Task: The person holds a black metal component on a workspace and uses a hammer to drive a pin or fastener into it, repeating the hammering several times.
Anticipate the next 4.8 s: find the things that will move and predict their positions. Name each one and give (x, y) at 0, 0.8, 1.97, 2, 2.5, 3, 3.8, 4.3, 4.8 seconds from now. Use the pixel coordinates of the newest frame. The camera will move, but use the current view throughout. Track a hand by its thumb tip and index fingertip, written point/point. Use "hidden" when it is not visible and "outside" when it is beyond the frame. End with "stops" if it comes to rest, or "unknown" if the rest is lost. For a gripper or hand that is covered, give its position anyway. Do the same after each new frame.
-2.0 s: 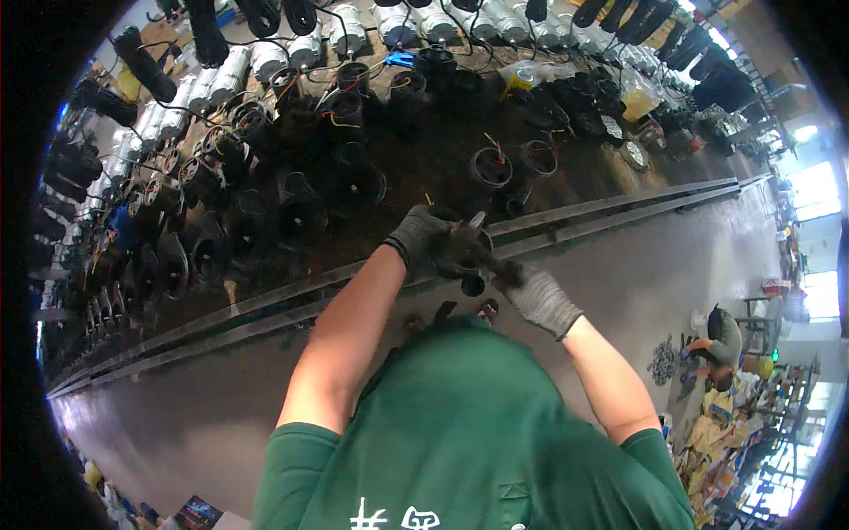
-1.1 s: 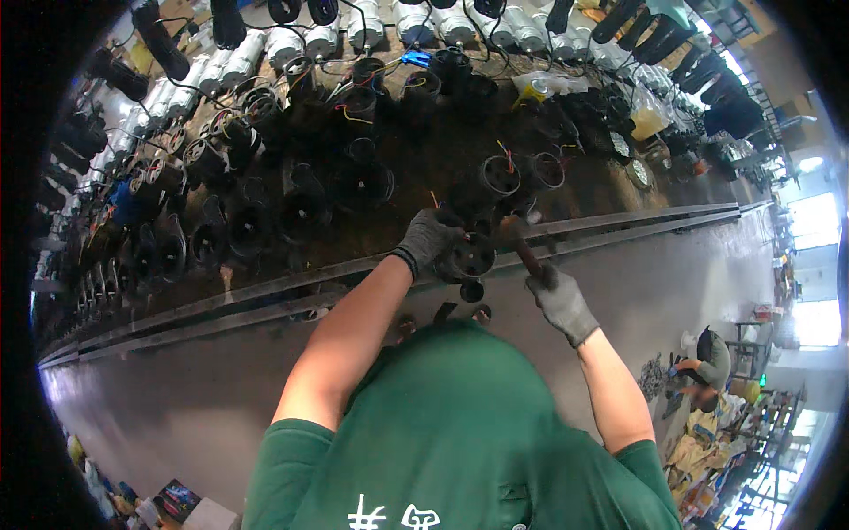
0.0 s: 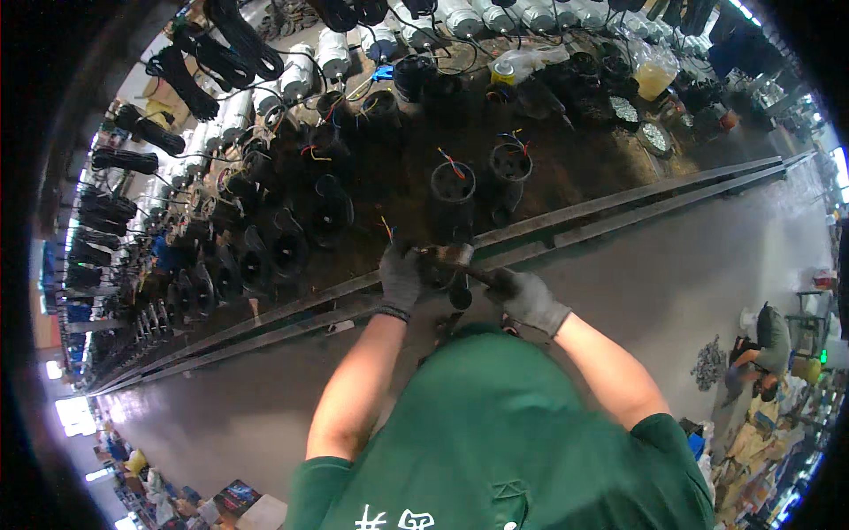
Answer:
hammer: (467, 268) (615, 364) (584, 354) (582, 355) hidden hidden hidden hidden (594, 320)
black pump housing with wires: (439, 269) (427, 269) (408, 226) (409, 228) (400, 196) (396, 191) stops
black pump housing with wires: (452, 192) (452, 192) (452, 192) (452, 192) (452, 192) (452, 192) (442, 200) (466, 258) (491, 251)
left hand: (417, 246)/(416, 237) (421, 287)/(397, 263) (417, 231)/(405, 232) (413, 228)/(402, 227) (411, 180)/(397, 153) (409, 196)/(408, 165) (476, 259)/(469, 250) (494, 301)/(494, 287) (482, 293)/(482, 268)
right hand: (491, 295)/(496, 284) (615, 377)/(619, 381) (585, 379)/(589, 380) (584, 382)/(588, 383) (580, 384)/(584, 387) (586, 375)/(590, 377) (601, 368)/(606, 370) (606, 363)/(611, 367) (599, 335)/(605, 337)

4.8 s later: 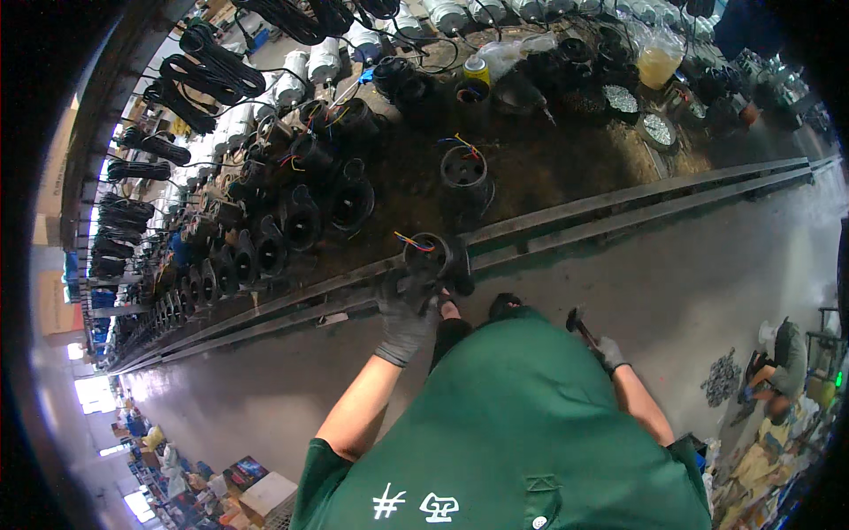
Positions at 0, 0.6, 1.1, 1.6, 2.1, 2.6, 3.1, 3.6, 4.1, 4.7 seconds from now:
hammer: (581, 329) (482, 281) (485, 274) (479, 281) (478, 281) (490, 267) (452, 247) (452, 239) (451, 256) (458, 260)
left hand: (434, 300)/(433, 275) (439, 278)/(428, 231) (444, 274)/(416, 240) (444, 276)/(423, 234) (450, 262)/(418, 239) (408, 243)/(406, 238) (409, 239)/(410, 234) (419, 243)/(418, 234) (414, 244)/(421, 237) (396, 233)/(410, 226)
right hand: (584, 345)/(593, 348) (501, 299)/(502, 286) (506, 300)/(493, 279) (501, 303)/(499, 292) (496, 305)/(495, 295) (505, 288)/(499, 270) (475, 277)/(471, 254) (474, 271)/(463, 247) (483, 278)/(478, 263) (484, 281)/(480, 258)

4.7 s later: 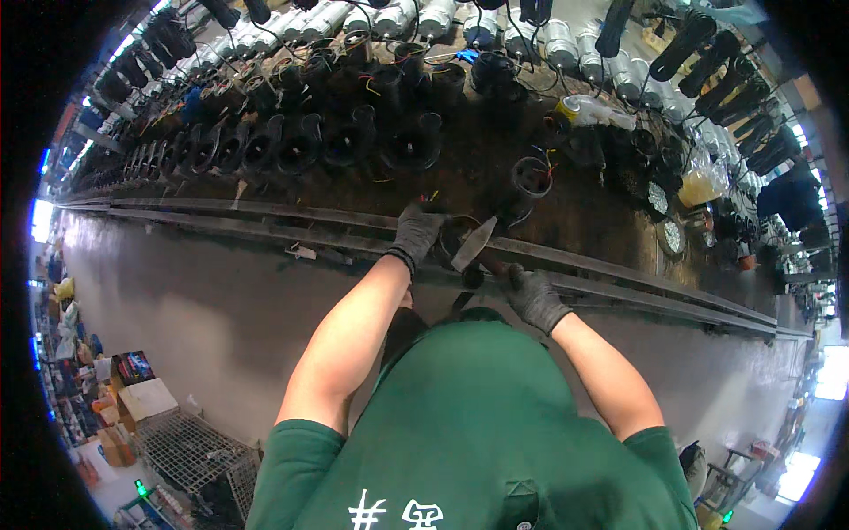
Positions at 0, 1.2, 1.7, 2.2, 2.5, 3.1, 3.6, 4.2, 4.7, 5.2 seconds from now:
hammer: (483, 253) (477, 241) (510, 229) (484, 253) (488, 255) (479, 240) (491, 236) (487, 240) (464, 246) (545, 347)
black pump housing with wires: (459, 241) (459, 247) (460, 247) (463, 242) (465, 236) (461, 244) (464, 242) (462, 249) (446, 250) (467, 264)
left hand: (430, 200)/(443, 202) (450, 214)/(449, 208) (450, 220)/(447, 210) (450, 221)/(451, 209) (460, 210)/(456, 202) (459, 214)/(458, 211) (460, 213)/(457, 209) (456, 224)/(460, 215) (449, 217)/(455, 206) (483, 251)/(480, 228)
right hand: (500, 282)/(502, 261) (496, 281)/(498, 257) (504, 268)/(509, 256) (501, 292)/(503, 270) (506, 283)/(504, 265) (498, 270)/(497, 252) (514, 271)/(517, 252) (499, 280)/(502, 257) (486, 286)/(490, 262) (532, 367)/(533, 371)

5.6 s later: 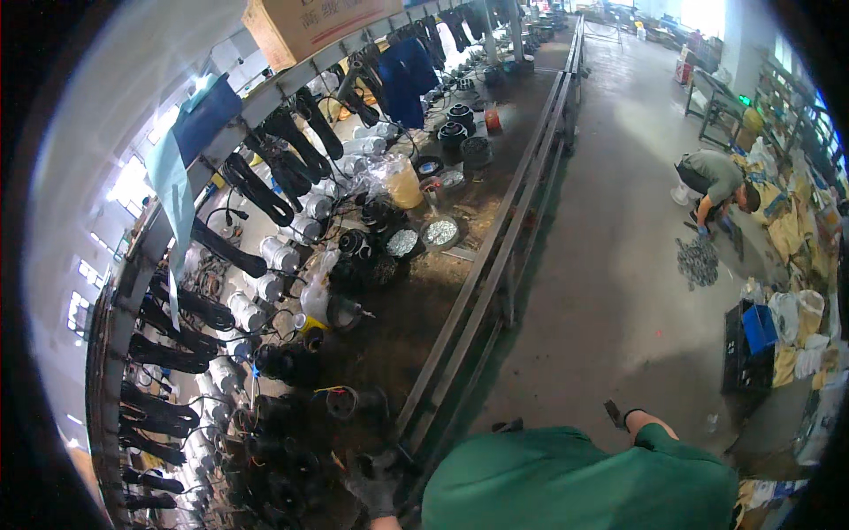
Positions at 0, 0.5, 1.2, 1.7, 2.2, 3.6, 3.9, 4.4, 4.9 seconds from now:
hammer: (614, 413) (585, 417) (594, 435) (587, 444) (575, 432) (583, 426) (588, 426) (594, 434) (588, 426)
black pump housing with wires: (391, 465) (375, 466) (365, 449) (323, 430) (320, 429) (316, 438) stops
left hand: (386, 457)/(367, 455) (412, 459)/(396, 456) (368, 454)/(361, 448) (322, 413)/(313, 410) (346, 430)/(330, 410) (358, 436)/(334, 410) (355, 421)/(339, 391) (401, 433)/(391, 416) (400, 430)/(387, 422)
right hand: (617, 425)/(627, 429) (592, 424)/(601, 427) (593, 443)/(601, 447) (588, 459)/(596, 465) (573, 441)/(581, 447) (584, 439)/(594, 440) (589, 441)/(598, 439) (592, 447)/(605, 450) (594, 431)/(602, 434)

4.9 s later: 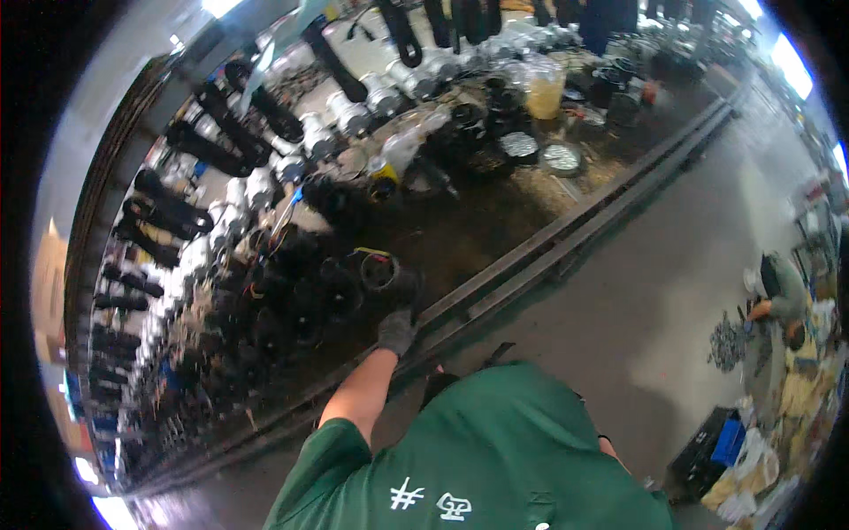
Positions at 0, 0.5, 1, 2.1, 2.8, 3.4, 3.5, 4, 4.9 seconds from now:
hammer: (574, 415) (574, 405) (575, 394) (482, 319) (484, 321) (474, 288) (459, 300) (440, 293) (459, 303)
black pump housing with wires: (386, 277) (428, 305) (434, 316) (436, 315) (434, 320) (441, 318) stops
left hand: (418, 321)/(409, 308) (454, 350)/(452, 339) (481, 346)/(477, 324) (456, 329)/(428, 304) (412, 306)/(408, 303) (417, 313)/(418, 306) (415, 315)/(418, 306) (416, 313)/(423, 304) (417, 303)/(420, 295)
right hand: (574, 423)/(577, 430) (577, 420)/(582, 425) (574, 414)/(581, 418) (497, 344)/(502, 335) (503, 348)/(503, 340) (487, 329)/(490, 316) (474, 333)/(478, 319) (467, 334)/(473, 318) (485, 325)/(491, 312)

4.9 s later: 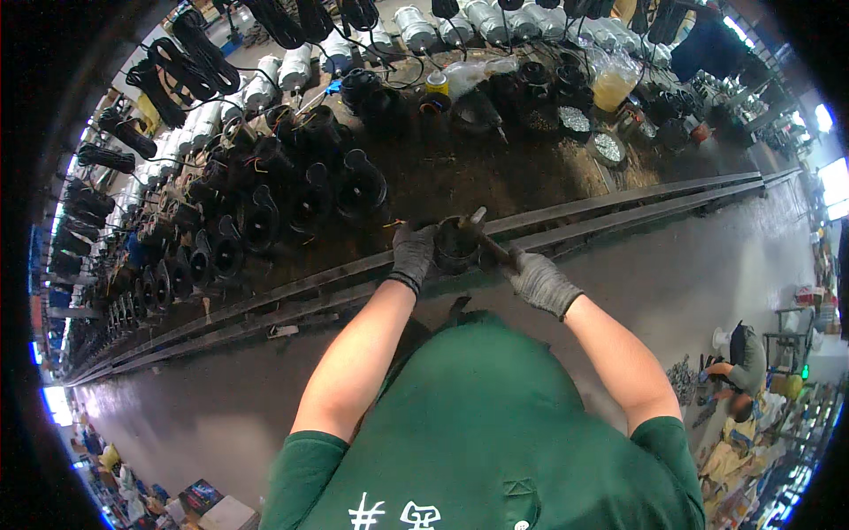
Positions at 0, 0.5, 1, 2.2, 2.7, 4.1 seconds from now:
hammer: (483, 237) (476, 244) (500, 223) (473, 237) (481, 238) (471, 242)
left hand: (433, 225)/(437, 219) (439, 226)/(442, 222) (440, 225)/(440, 220) (451, 223)/(458, 201) (450, 213)/(447, 204) (455, 218)/(457, 215)
right hand: (503, 267)/(510, 257) (494, 271)/(500, 258) (499, 265)/(503, 245) (492, 260)/(498, 253) (498, 266)/(500, 251) (486, 272)/(496, 261)

